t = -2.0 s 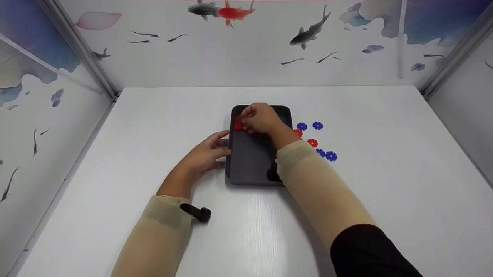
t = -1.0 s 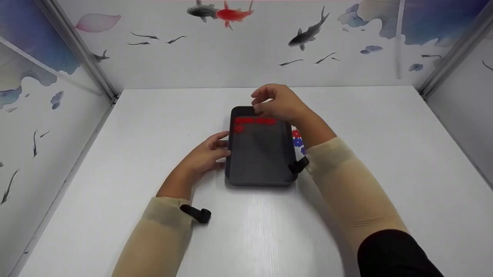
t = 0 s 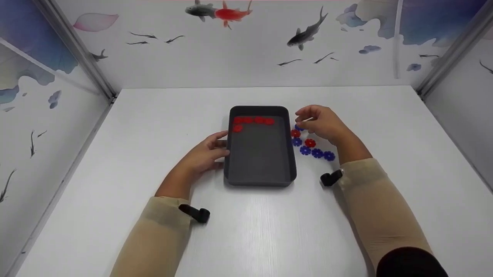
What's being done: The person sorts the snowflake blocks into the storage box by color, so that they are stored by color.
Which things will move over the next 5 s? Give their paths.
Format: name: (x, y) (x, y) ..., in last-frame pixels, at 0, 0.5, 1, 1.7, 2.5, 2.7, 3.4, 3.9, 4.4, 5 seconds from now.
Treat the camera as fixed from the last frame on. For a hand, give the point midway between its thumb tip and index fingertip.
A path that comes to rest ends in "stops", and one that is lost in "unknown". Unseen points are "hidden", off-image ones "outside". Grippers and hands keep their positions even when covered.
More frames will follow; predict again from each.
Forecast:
red snowflake block: (295, 134) (295, 134) (296, 134) (300, 134) (302, 131) (303, 123) (283, 111) (257, 109) (247, 116) (248, 125)
right hand: (300, 121) (299, 132) (299, 134) (302, 135) (305, 131) (305, 122) (287, 110) (262, 106) (251, 111) (253, 121)

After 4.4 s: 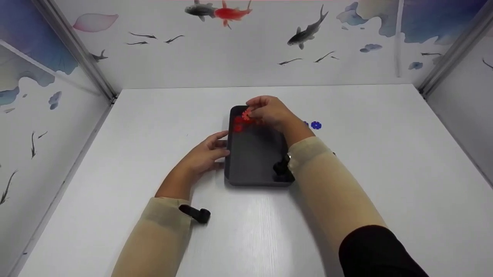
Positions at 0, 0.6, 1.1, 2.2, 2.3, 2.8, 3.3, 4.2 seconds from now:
red snowflake block: (247, 115) (249, 125) stops
right hand: (251, 111) (254, 120) (254, 120) (291, 111) (298, 114) (311, 130) (313, 140) (313, 138)

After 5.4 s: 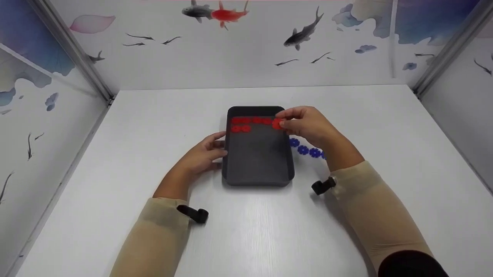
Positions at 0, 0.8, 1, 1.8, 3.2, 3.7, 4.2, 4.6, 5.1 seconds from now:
red snowflake block: (278, 124) (254, 119) (255, 123) (255, 128) stops
right hand: (281, 121) (258, 115) (259, 117) (260, 119) (302, 106) (317, 115) (316, 125) stops

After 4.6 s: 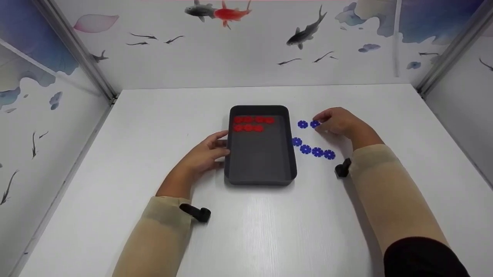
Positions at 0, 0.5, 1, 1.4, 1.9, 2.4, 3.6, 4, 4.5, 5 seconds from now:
blue snowflake block: (315, 124) (315, 125) (319, 122) (309, 118) (277, 113) (246, 113) (237, 140) stops
right hand: (318, 127) (319, 128) (320, 125) (314, 117) (282, 111) (251, 111) (244, 135) (243, 125) (266, 97) (296, 102)

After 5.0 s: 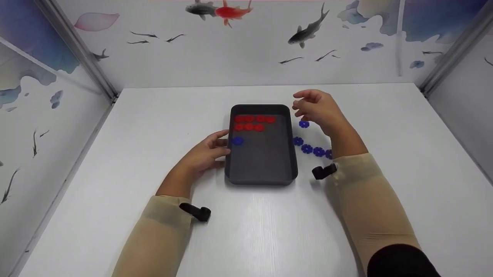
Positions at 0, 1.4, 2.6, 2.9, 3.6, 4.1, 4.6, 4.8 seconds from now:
blue snowflake block: (303, 124) (304, 126) (283, 112) (263, 117) (248, 135) (250, 140) stops
right hand: (297, 102) (307, 126) (289, 106) (270, 109) (252, 127) (254, 131) (254, 121) (257, 113)

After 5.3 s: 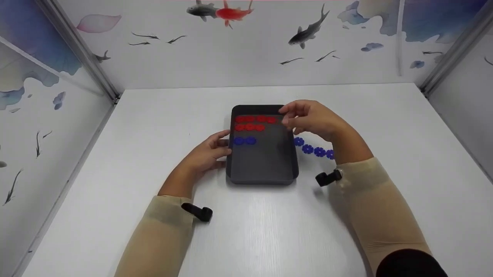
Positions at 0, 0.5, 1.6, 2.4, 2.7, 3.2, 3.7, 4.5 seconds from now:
blue snowflake block: (330, 154) (330, 154) (331, 154) (332, 149) (329, 143) (309, 139) (279, 132) (260, 135)
right hand: (285, 119) (316, 131) (332, 152) (334, 150) (331, 144) (314, 137) (281, 127) (263, 127)

